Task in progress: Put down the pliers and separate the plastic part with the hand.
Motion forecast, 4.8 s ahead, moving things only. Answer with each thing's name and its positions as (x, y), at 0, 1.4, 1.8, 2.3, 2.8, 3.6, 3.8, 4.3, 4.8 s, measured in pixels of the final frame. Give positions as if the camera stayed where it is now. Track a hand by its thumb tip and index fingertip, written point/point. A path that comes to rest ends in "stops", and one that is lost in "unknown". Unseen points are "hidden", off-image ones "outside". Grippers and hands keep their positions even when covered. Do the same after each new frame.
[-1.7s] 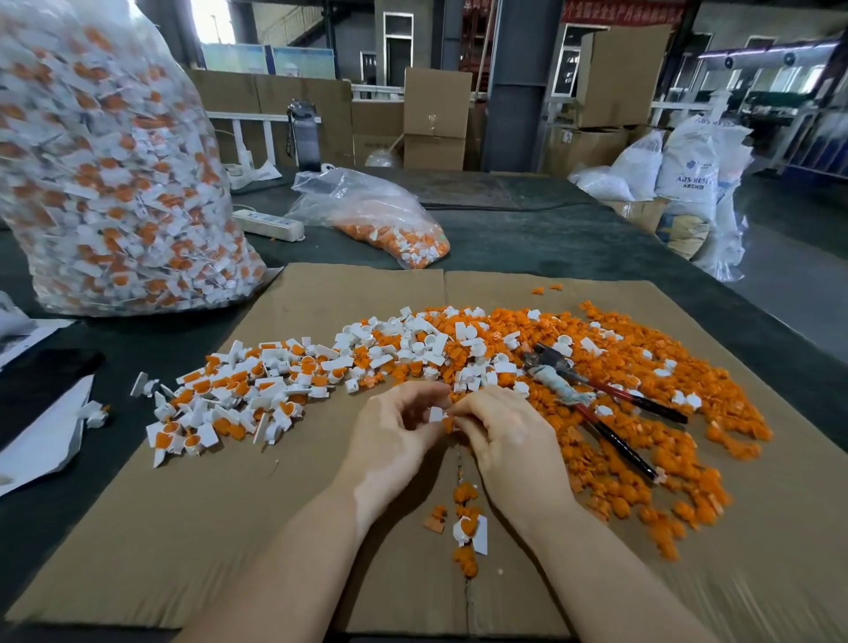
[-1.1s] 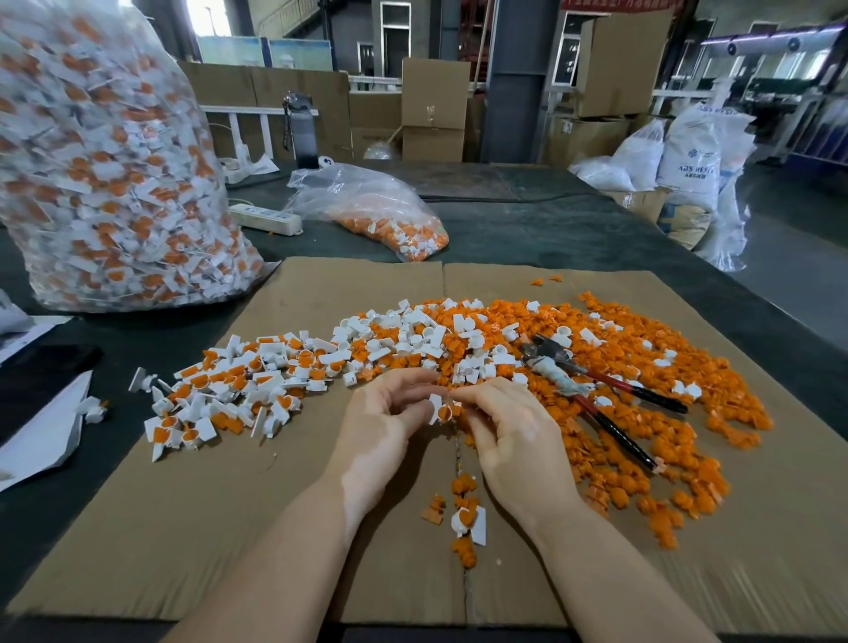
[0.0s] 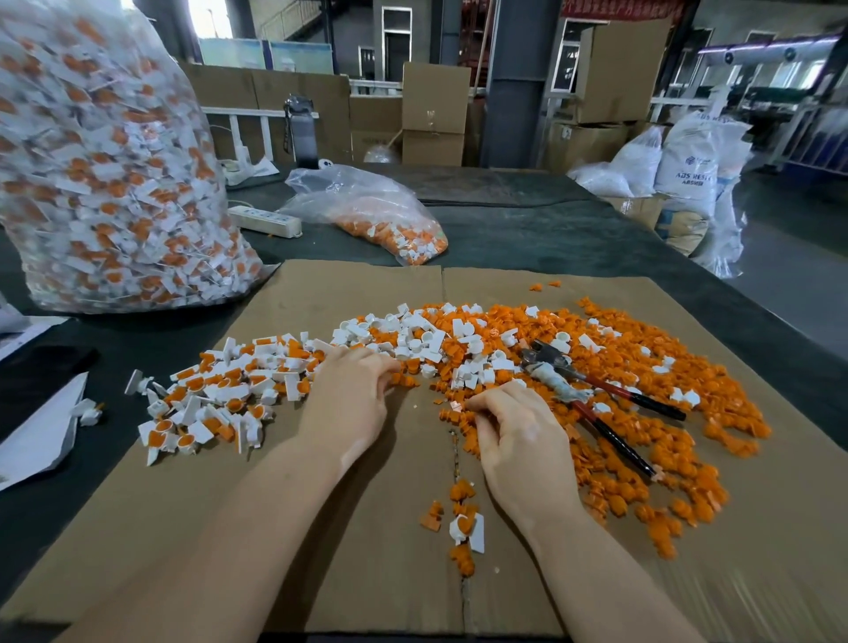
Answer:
left hand: (382, 362)/(400, 351) (475, 346)/(479, 341) (456, 356)/(456, 360) (443, 396)/(439, 371) (449, 406)/(449, 403) (446, 405)/(451, 383) (446, 409)/(457, 384) (454, 400)/(458, 388) (453, 391)/(453, 375)
right hand: (479, 418)/(470, 409) (488, 395)/(485, 381) (464, 401)/(468, 395) (478, 400)/(470, 384) (465, 407)/(472, 422) (457, 408)/(463, 404) (457, 410)/(453, 376) (459, 410)/(451, 385) (565, 390)/(599, 379)

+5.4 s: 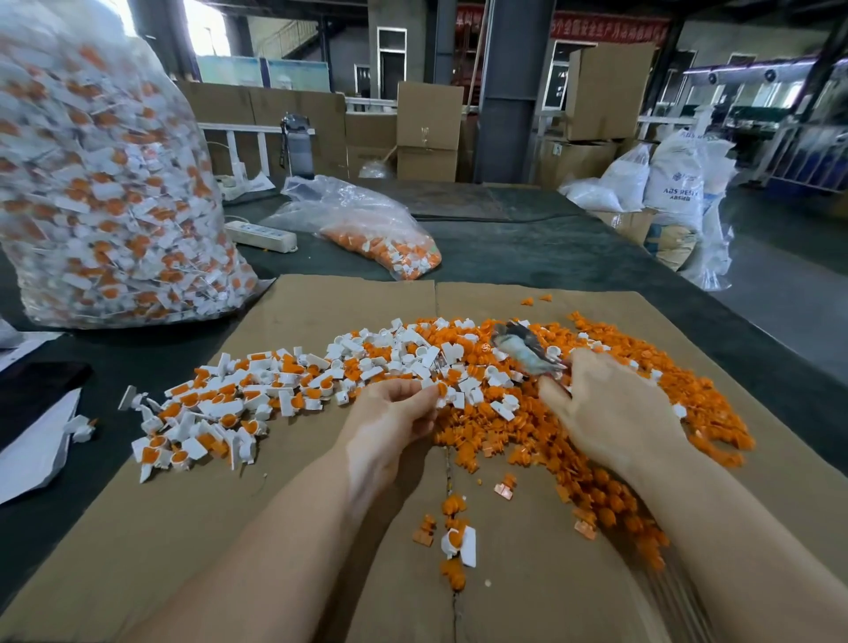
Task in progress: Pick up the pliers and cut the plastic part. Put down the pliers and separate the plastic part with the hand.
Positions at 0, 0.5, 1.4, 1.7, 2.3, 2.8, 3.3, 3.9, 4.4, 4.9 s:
pliers with red and black handles: (550, 366) (479, 405) (532, 402) (562, 401) stops
small white and orange plastic part: (440, 390) (422, 369) (417, 390) (426, 398) (441, 420) (445, 423) (388, 419) (325, 415) stops
small white and orange plastic part: hidden hidden hidden hidden hidden hidden hidden hidden (443, 373) (436, 417)
left hand: (439, 389)/(438, 401) (424, 375)/(421, 373) (416, 387)/(421, 390) (421, 389)/(425, 376) (453, 433)/(452, 398) (454, 435)/(457, 401) (365, 404)/(366, 387) (449, 382)/(453, 361) (442, 365)/(440, 364) (442, 413)/(440, 403)
right hand: (536, 365)/(565, 381) (481, 396)/(484, 439) (509, 403)/(536, 402) (544, 409)/(584, 387) (455, 431)/(452, 424) (456, 429)/(458, 431) (483, 412)/(485, 416) (496, 424)/(493, 417) (469, 437)/(474, 437) (462, 431)/(462, 422)

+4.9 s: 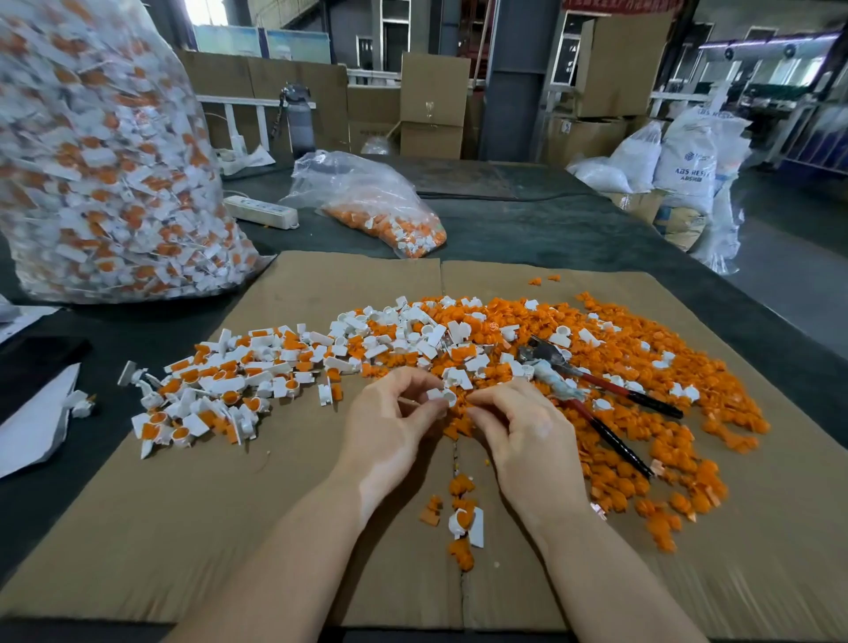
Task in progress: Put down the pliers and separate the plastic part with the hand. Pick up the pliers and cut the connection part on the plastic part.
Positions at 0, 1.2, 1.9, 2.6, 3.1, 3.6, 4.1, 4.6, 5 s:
pliers with red and black handles: (576, 387) (576, 387) (576, 387) (576, 387) (567, 376) (574, 382) (496, 390) (492, 392) (492, 398)
small white and orange plastic part: (443, 396) (444, 392) (442, 395) (448, 404) (446, 398) (446, 387) (435, 360) stops
left hand: (449, 392)/(447, 383) (444, 393)/(447, 391) (444, 400)/(447, 394) (449, 399)/(454, 386) (453, 398)/(452, 387) (448, 384)/(447, 375) (435, 360)/(436, 353) stops
right hand: (469, 412)/(469, 402) (468, 404)/(469, 414) (472, 397)/(468, 390) (459, 409)/(451, 382) (534, 364)/(556, 340) (561, 386)/(588, 364) (478, 387)/(503, 424) (461, 375)/(480, 418) (456, 392)/(477, 418)

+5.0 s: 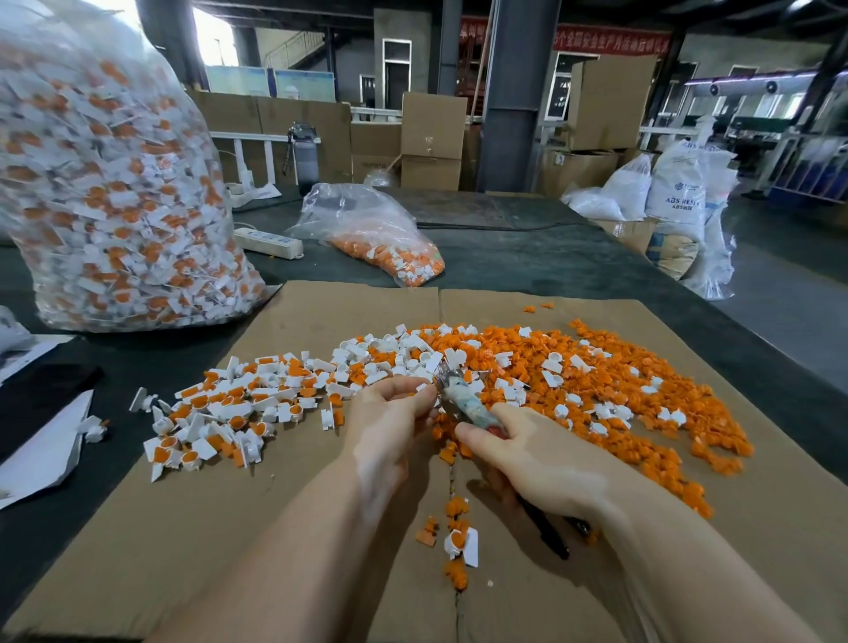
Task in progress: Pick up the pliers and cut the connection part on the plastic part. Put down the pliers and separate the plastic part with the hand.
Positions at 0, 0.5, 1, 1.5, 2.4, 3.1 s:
pliers with red and black handles: (485, 422) (483, 423) (533, 402) (571, 416) stops
small white and orange plastic part: (431, 388) (429, 390) (423, 410) (439, 411) (447, 431) hidden
left hand: (430, 391)/(432, 382) (430, 391)/(433, 383) (417, 400)/(428, 389) (429, 408)/(443, 397) (457, 441)/(463, 405) (330, 397)/(336, 381)
right hand: (451, 416)/(471, 440) (453, 424)/(489, 441) (499, 407)/(533, 395) (462, 429)/(451, 405) (455, 434)/(456, 435) (471, 422)/(471, 428)

